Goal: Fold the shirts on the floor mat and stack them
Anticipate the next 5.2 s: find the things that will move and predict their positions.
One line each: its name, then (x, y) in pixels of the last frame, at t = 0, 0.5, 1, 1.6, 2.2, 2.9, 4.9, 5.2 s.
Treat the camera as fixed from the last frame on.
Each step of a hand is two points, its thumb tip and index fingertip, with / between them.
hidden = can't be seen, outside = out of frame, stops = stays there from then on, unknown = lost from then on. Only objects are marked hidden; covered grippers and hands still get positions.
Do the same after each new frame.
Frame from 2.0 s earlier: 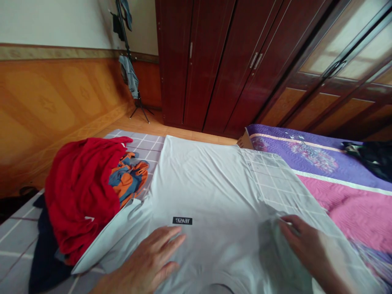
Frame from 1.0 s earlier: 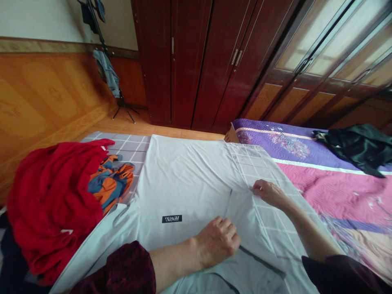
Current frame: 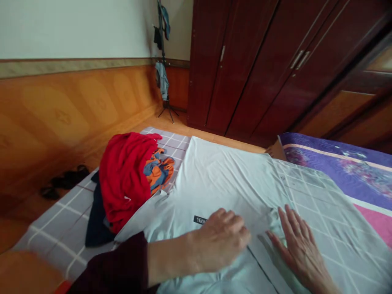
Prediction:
light gray T-shirt: (220, 200) (222, 206) (232, 213) (233, 217) (233, 211) (232, 211) hidden (233, 234)
left hand: (238, 238)/(235, 236) (139, 214)/(137, 218) (154, 204)/(152, 211) (169, 249)/(170, 234) (166, 279)/(179, 274) (167, 271)/(175, 275) unknown
right hand: (266, 235)/(274, 211) (241, 232)/(243, 208) (241, 233)/(242, 211) (243, 234)/(241, 212) (199, 185)/(200, 189) (204, 198)/(201, 186) unknown

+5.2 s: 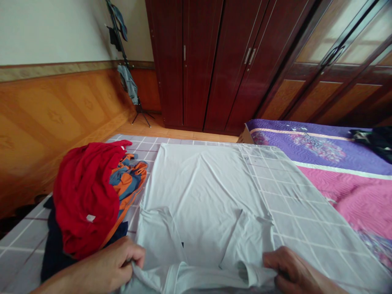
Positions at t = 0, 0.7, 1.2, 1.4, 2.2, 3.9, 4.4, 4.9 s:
light gray T-shirt: (204, 216) (201, 178) (200, 177) (199, 179) (201, 175) (208, 175) (193, 173) (175, 164)
left hand: (122, 265)/(135, 270) (174, 147)/(171, 150) (189, 156)/(191, 150) (187, 160)/(186, 151) (174, 194)/(172, 176) (183, 174)/(179, 162) (176, 165)/(176, 158) (161, 178)/(151, 166)
right hand: (279, 269)/(268, 274) (225, 150)/(230, 154) (204, 160)/(203, 152) (207, 160)/(210, 151) (219, 187)/(221, 174) (250, 184)/(257, 191) (214, 157)/(214, 162) (167, 178)/(168, 173)

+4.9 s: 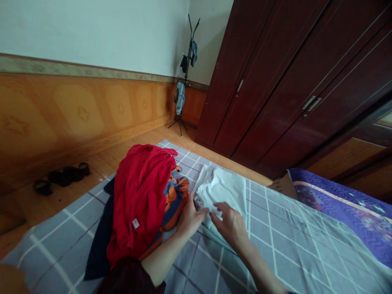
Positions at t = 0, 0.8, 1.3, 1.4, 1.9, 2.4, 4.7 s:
light gray T-shirt: (224, 200) (219, 211) (219, 212) (219, 212) (219, 212) (217, 202) (371, 293)
left hand: (205, 209)/(196, 190) (194, 213)/(196, 209) (194, 217)/(197, 210) (195, 215)/(197, 208) (188, 206)/(193, 201) (189, 207)/(187, 206) (377, 243)/(362, 227)
right hand: (213, 213)/(213, 207) (208, 169)/(213, 167) (213, 166)/(215, 165) (212, 167)/(214, 165) (220, 188)/(225, 176) (218, 234)/(218, 209) outside

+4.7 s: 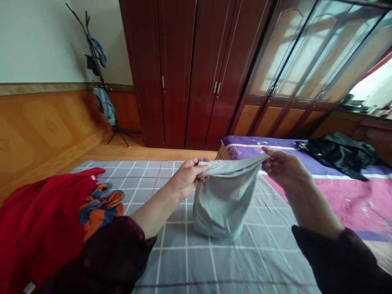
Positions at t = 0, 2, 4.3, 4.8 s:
light gray T-shirt: (225, 196) (230, 207) stops
red T-shirt with cartoon eyes: (43, 229) (37, 249) (151, 225) (171, 246)
left hand: (212, 167)/(210, 161) outside/(0, 252) (149, 243)/(158, 241) (146, 185)/(153, 186)
right hand: (268, 154)/(264, 150) (148, 247)/(143, 229) unknown

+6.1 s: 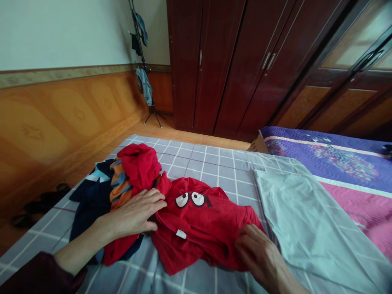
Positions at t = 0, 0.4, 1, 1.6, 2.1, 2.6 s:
red T-shirt with cartoon eyes: (202, 225) (200, 224) (216, 223) (218, 225) (236, 217) (255, 48)
left hand: (155, 222)/(168, 208) (149, 217)/(162, 210) (170, 213)/(174, 212) (171, 209)/(178, 202) (161, 152)/(161, 155) unknown

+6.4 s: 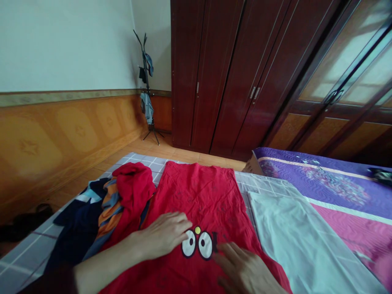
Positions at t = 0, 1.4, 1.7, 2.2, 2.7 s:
red T-shirt with cartoon eyes: (197, 229) (197, 201) (198, 203) (195, 210) (196, 215)
left hand: (188, 236)/(193, 232) (165, 165)/(164, 166) (175, 164)/(174, 159) (180, 172)/(175, 165) (178, 170)/(173, 164)
right hand: (218, 280)/(208, 267) (173, 174)/(175, 166) (170, 175)/(171, 165) (215, 177)/(219, 168) (218, 188)/(222, 179)

